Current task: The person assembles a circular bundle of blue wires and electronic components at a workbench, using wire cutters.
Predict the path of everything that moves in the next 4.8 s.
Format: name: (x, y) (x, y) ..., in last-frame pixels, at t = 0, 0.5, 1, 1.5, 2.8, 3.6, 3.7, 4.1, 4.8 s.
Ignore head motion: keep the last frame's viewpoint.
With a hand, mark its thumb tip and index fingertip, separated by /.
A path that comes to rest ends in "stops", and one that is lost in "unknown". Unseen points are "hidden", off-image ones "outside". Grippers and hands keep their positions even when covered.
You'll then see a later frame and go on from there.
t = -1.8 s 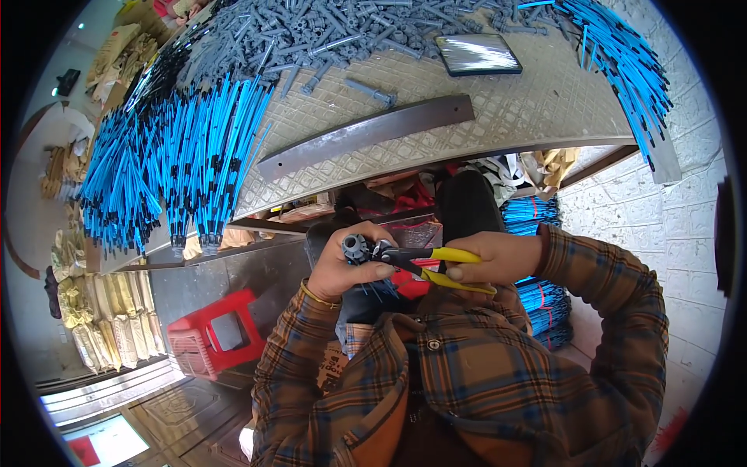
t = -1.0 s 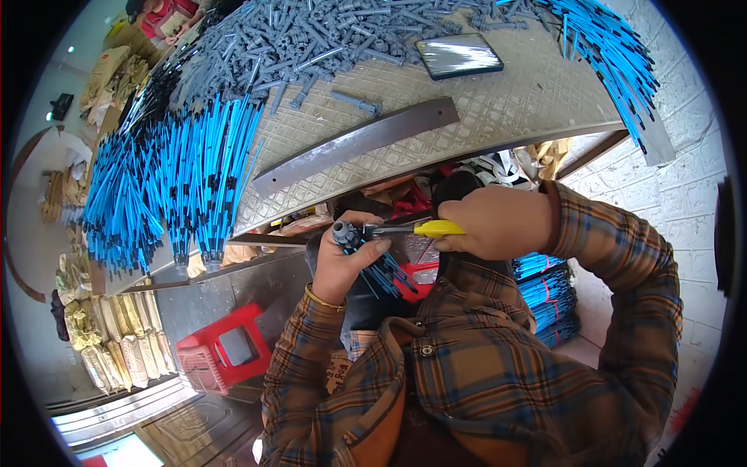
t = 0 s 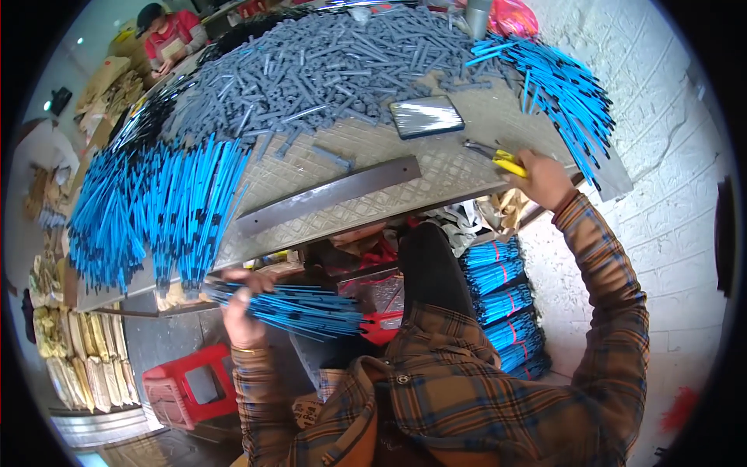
bundle of blue ribs with black tips: (292, 308) (333, 314) (338, 354) (326, 352) (337, 352) (336, 353) (336, 350) (330, 347) (338, 352)
left hand: (244, 297)/(247, 277) (233, 296)/(251, 280) (300, 341)/(319, 347) (300, 337)/(315, 340) (321, 351)/(323, 347) (324, 353)/(320, 352) (322, 353)/(318, 352) (307, 344)/(304, 347) (318, 348)/(315, 349)
right hand: (508, 183)/(517, 164) (351, 325)/(320, 271) (370, 366)/(341, 341) (359, 338)/(324, 305) (341, 341)/(331, 334) (350, 360)/(326, 319) (358, 355)/(325, 316) (374, 330)/(329, 312) (348, 338)/(332, 342)

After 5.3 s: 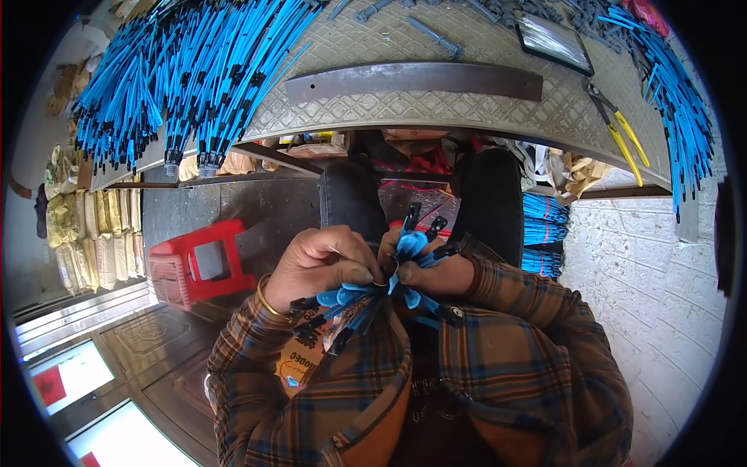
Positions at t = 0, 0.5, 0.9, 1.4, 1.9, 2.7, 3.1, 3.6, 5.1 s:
bundle of blue ribs with black tips: (385, 284) (391, 286) (391, 291) (391, 289) (412, 254) (402, 266) (378, 275) stops
gray plastic tube with notched hub: (434, 36) (434, 36) (434, 36) (434, 36) (434, 36) (393, 222) (373, 249) (376, 257) (372, 264)
left hand: (367, 278)/(364, 273) (376, 279)/(373, 275) (380, 293)/(375, 283) (370, 289)/(371, 280) (386, 232)/(396, 223) (379, 229)/(395, 214) (366, 255)/(383, 234) (366, 257)/(378, 245) (359, 261)/(370, 253)
right hand: (397, 280)/(380, 265) (404, 301)/(383, 264) (397, 302)/(383, 260) (399, 299)/(389, 278) (410, 269)/(404, 258) (417, 276)/(404, 262) (390, 283)/(374, 262) (387, 282)/(374, 265) (388, 285)/(375, 268)

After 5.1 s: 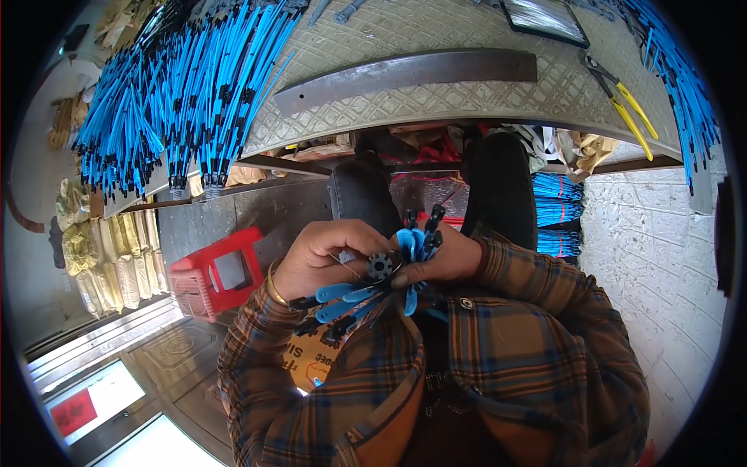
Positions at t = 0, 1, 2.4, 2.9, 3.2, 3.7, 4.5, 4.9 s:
bundle of blue ribs with black tips: (385, 283) (392, 292) (409, 290) (412, 314) (413, 312) (374, 193) (352, 215) (325, 236)
gray plastic tube with notched hub: (379, 267) (384, 276) (402, 281) (413, 306) (416, 308) (373, 196) (351, 222) (322, 238)
left hand: (367, 265)/(376, 257) (376, 300)/(383, 262) (399, 302)/(400, 269) (397, 327)/(403, 288) (406, 316)/(405, 245) (368, 288)/(316, 253) (361, 242)/(323, 205) (344, 250)/(324, 214)
right hand: (398, 286)/(384, 270) (401, 293)/(397, 273) (419, 278)/(399, 267) (422, 304)/(397, 286) (424, 306)/(399, 291) (376, 221)/(368, 187) (357, 232)/(354, 202) (372, 251)/(350, 220)

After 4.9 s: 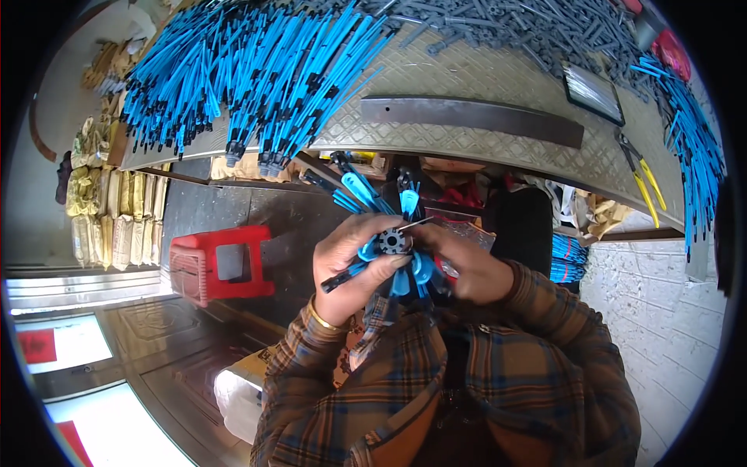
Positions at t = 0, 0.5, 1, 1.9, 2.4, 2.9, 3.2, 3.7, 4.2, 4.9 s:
bundle of blue ribs with black tips: (388, 242) (404, 236) (413, 241) (425, 239) (424, 240) (423, 249) (422, 248) (421, 253) (418, 251) (408, 215)
gray plastic tube with notched hub: (392, 242) (407, 233) (415, 243) (420, 245) (417, 242) (413, 252) (411, 252) (410, 255) (407, 252) (399, 221)
left hand: (405, 258)/(395, 221) (418, 254)/(413, 217) (429, 251)/(426, 223) (447, 254)/(437, 230) (442, 256)/(433, 233) (433, 263)/(414, 224) (428, 265)/(415, 230) (432, 266)/(424, 240) (426, 265)/(416, 233) (424, 237)/(420, 223)
right hand: (427, 265)/(410, 233) (424, 262)/(419, 247) (427, 261)/(429, 251) (434, 261)/(437, 251) (447, 264)/(442, 243) (447, 277)/(437, 239) (451, 274)/(440, 248) (450, 268)/(448, 252) (448, 273)/(443, 249) (644, 189)/(651, 179)

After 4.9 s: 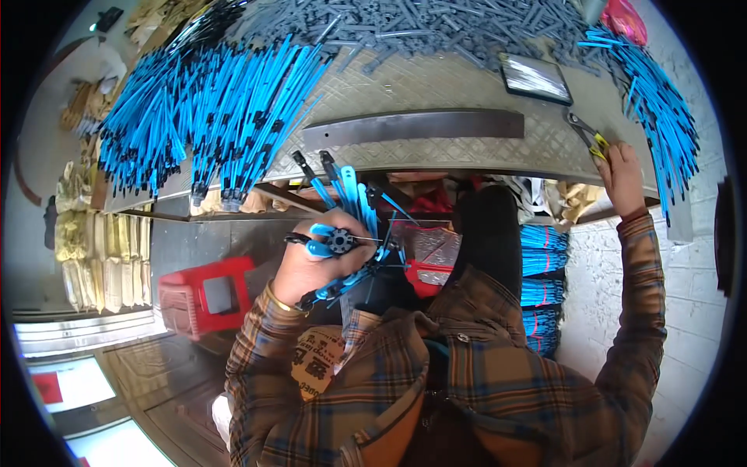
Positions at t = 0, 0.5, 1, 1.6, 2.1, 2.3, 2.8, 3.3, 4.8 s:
yellow-handled wire cutters: (596, 144) (443, 273) (426, 278) (422, 279) (418, 263) (419, 273) (429, 268) (437, 270) (442, 277)
bundle of blue ribs with black tips: (348, 233) (360, 263) (361, 279) (357, 263) (356, 260) (359, 266) (369, 274) (376, 279) (377, 284)
gray plastic tube with notched hub: (340, 241) (352, 271) (354, 284) (352, 267) (350, 266) (351, 271) (358, 279) (367, 284) (367, 289)
left hand: (366, 252)/(360, 239) (376, 287)/(381, 254) (375, 296)/(386, 261) (370, 286)/(381, 246) (364, 287)/(381, 244) (370, 296)/(388, 248) (376, 307)/(392, 252) (379, 311)/(402, 255) (385, 311)/(408, 261)
right hand: (602, 160)/(608, 148) (465, 298)/(456, 288) (457, 302)/(445, 297) (464, 290)/(436, 273) (461, 279)/(434, 259) (463, 286)/(435, 266) (474, 287)/(440, 268) (480, 289)/(445, 273) (477, 293)/(454, 278)

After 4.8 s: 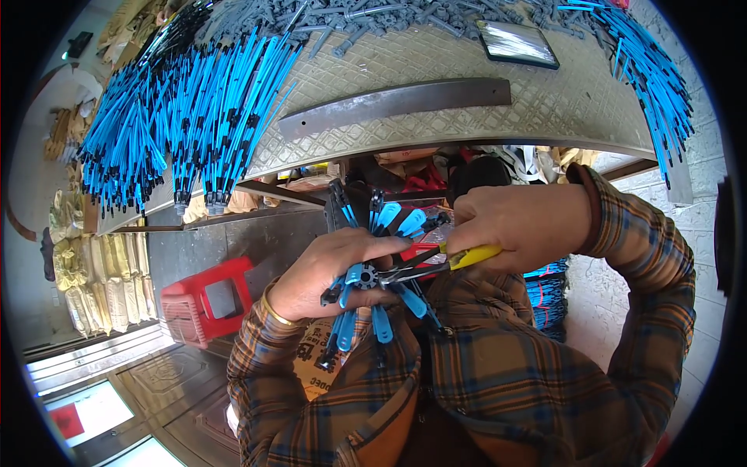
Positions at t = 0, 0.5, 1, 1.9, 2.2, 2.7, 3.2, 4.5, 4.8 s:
yellow-handled wire cutters: (444, 258) (433, 241) (423, 246) (371, 238) (376, 237) (434, 220) (414, 230) (419, 222) (419, 208)
bundle of blue ribs with black tips: (376, 271) (351, 254) (321, 248) (328, 260) (339, 255) (339, 253) (359, 257) (368, 259) (365, 246)
gray plastic tube with notched hub: (365, 277) (345, 259) (312, 254) (330, 262) (336, 257) (334, 257) (353, 261) (366, 263) (361, 250)
left hand: (387, 298)/(407, 243) (371, 276)/(372, 237) (348, 266)/(334, 248) (366, 275)/(343, 247) (369, 268)/(347, 242) (368, 270)/(352, 243) (377, 276)/(373, 234) (384, 278)/(372, 250) (382, 258)/(362, 237)
right hand: (482, 272)/(456, 258) (466, 258)/(446, 242) (426, 267)/(408, 252) (364, 275)/(355, 252) (370, 275)/(360, 253) (434, 244)/(422, 233) (452, 230)/(432, 221) (454, 210)/(438, 206) (457, 203)/(443, 195)

